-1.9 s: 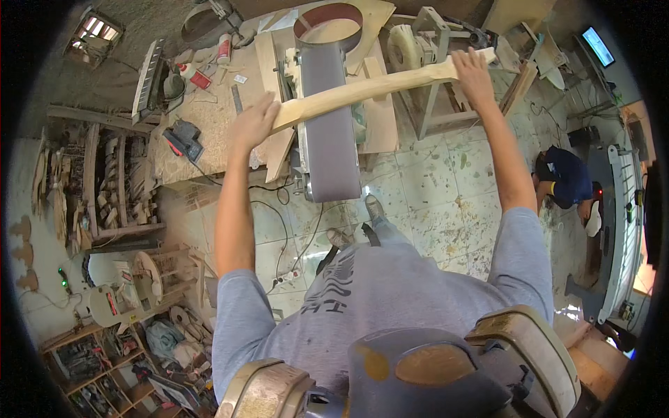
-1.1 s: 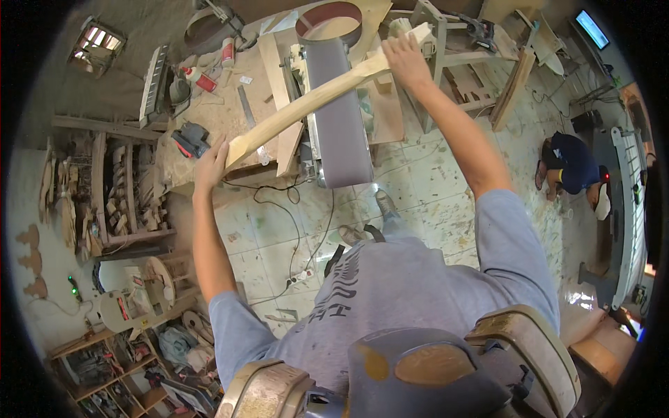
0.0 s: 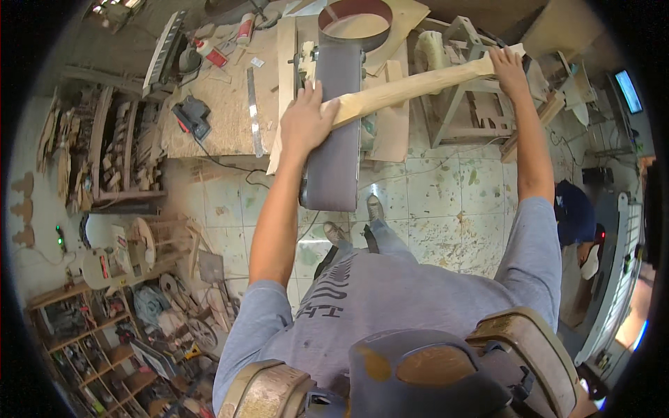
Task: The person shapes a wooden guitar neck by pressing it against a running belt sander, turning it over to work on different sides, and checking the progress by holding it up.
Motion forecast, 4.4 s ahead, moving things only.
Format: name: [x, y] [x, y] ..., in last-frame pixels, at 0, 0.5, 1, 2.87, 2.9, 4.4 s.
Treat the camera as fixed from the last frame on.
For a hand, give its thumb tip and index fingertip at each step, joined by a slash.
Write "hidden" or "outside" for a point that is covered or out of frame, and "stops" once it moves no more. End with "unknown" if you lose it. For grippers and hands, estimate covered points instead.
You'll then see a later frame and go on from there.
pale wooden guitar neck: [410, 87] [392, 82] [346, 98] [401, 83] [402, 82] [323, 108]
left hand: [336, 102]/[315, 84] [319, 118]/[295, 105] [270, 146]/[254, 135] [322, 115]/[298, 97] [324, 114]/[299, 97] [246, 150]/[232, 133]
right hand: [501, 67]/[491, 48] [475, 41]/[459, 24] [439, 44]/[422, 26] [488, 54]/[471, 31] [489, 53]/[471, 30] [420, 56]/[415, 39]

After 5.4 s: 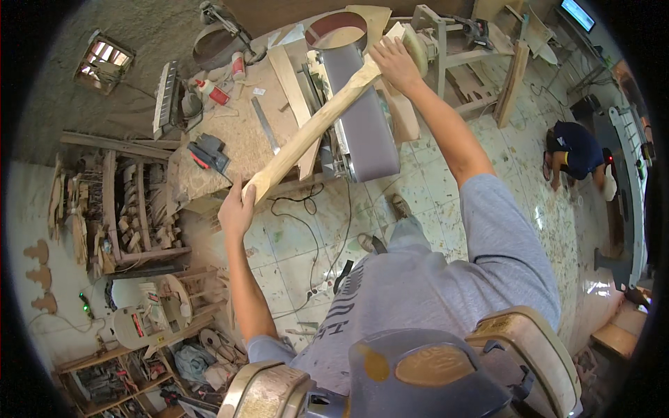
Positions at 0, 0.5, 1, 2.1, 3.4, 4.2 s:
pale wooden guitar neck: [311, 132] [310, 138] [321, 149] [457, 118] [461, 94] [465, 82]
left hand: [252, 186]/[238, 175] [251, 199]/[235, 186] [272, 245]/[262, 218] [420, 198]/[466, 192] [401, 243]/[486, 239] [407, 280]/[512, 275]
right hand: [381, 60]/[373, 47] [377, 67]/[369, 54] [383, 56]/[375, 38] [464, 73]/[445, 62] [440, 36]/[420, 38] [452, 41]/[392, 57]

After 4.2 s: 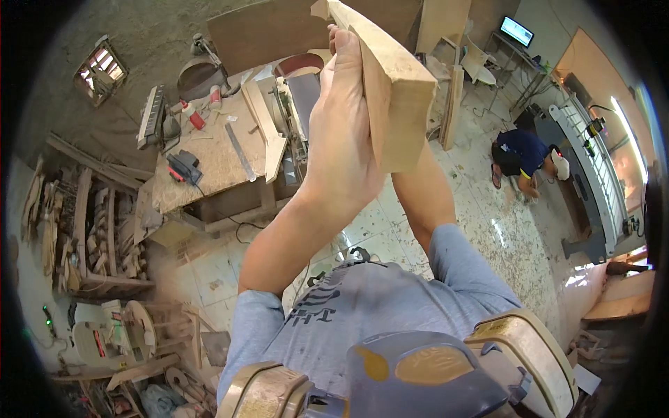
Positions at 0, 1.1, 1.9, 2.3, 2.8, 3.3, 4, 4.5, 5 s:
pale wooden guitar neck: [353, 23] [358, 42] [388, 88] [375, 98] [400, 123] [382, 117] [384, 88] [366, 79] [364, 82]
left hand: [334, 45]/[385, 57] [340, 161]/[363, 156] [280, 65]/[290, 65] [270, 52]/[276, 52] [329, 103]/[332, 89] [313, 98]/[313, 83] [317, 94]/[309, 83] [304, 100]/[292, 93] [294, 106]/[281, 100]
right hand: [361, 28]/[332, 34] [356, 37]/[343, 28] [396, 115]/[388, 103] [386, 119]/[381, 107] [419, 127]/[393, 110] [390, 118]/[380, 105] [398, 87]/[391, 82] [374, 78]/[362, 72] [357, 93]/[346, 85]

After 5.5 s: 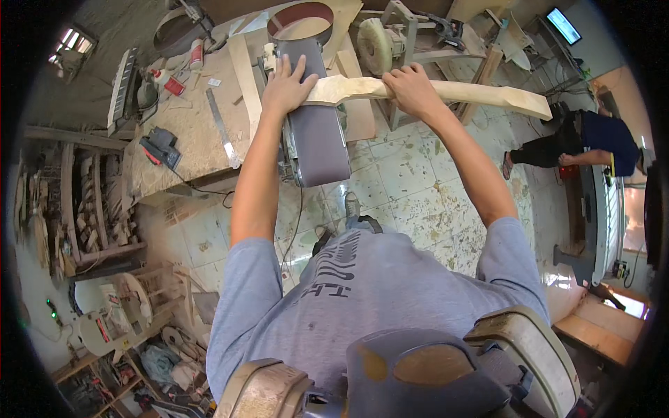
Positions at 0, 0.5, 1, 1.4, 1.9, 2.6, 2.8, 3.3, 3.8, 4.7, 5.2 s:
pale wooden guitar neck: [413, 90] [394, 87] [434, 107] [419, 103] [442, 111] [411, 70] [410, 64] [390, 60] [385, 54] [419, 78] [403, 75]
left hand: [315, 77]/[300, 55] [282, 91]/[271, 69] [332, 75]/[323, 50] [305, 77]/[295, 54] [338, 72]/[330, 48] [301, 76]/[285, 59] [309, 74]/[288, 59] unknown
right hand: [395, 88]/[389, 81] [364, 88]/[359, 84] [412, 99]/[408, 94] [384, 96]/[381, 91] [421, 102]/[415, 96] [381, 76]/[376, 69] [386, 70]/[380, 64] [362, 70]/[353, 62] [359, 64]/[352, 59] [405, 75]/[399, 72] [381, 80]/[371, 71]

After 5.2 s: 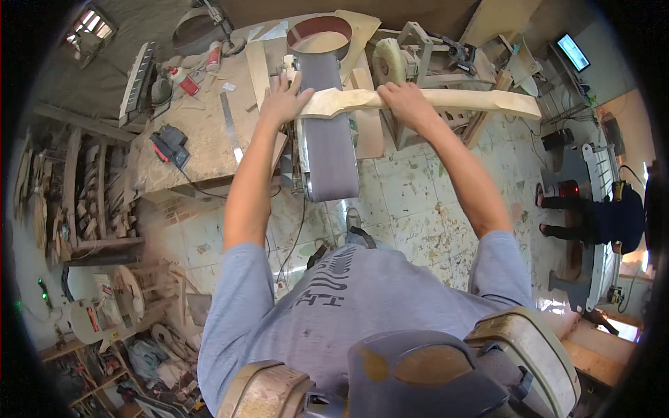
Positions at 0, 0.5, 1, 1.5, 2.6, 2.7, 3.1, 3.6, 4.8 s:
pale wooden guitar neck: [414, 97] [417, 88] [450, 143] [403, 153] [257, 166] [260, 158] [272, 122] [280, 42] [314, 59]
left hand: [313, 92]/[297, 73] [265, 86]/[255, 65] [431, 209]/[429, 187] [408, 218]/[407, 208] [205, 184]/[202, 171] [206, 169]/[204, 156] [210, 105]/[217, 88] [260, 25]/outside [330, 136]/[311, 113]
right hand: [392, 101]/[384, 92] [409, 105]/[396, 100] [449, 149]/[422, 139] [494, 136]/[437, 106] [340, 143]/[347, 153] [338, 146]/[341, 162] [331, 144]/[301, 147] [303, 140]/[314, 92] [308, 105]/[327, 82]

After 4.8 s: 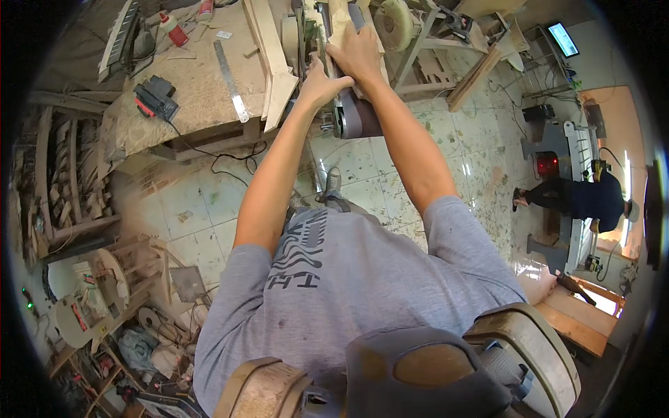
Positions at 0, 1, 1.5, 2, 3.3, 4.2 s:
pale wooden guitar neck: [338, 5] outside outside outside outside [350, 2]
left hand: [347, 81]/[324, 58] [354, 85]/[318, 59] [354, 86]/[320, 61] [356, 85]/[313, 58] [358, 86]/[338, 36] [348, 78]/[334, 32]
right hand: [328, 47]/[349, 28] [339, 49]/[361, 41] [335, 48]/[360, 40] [338, 48]/[363, 39] [341, 44]/[364, 37] [336, 41]/[359, 36]

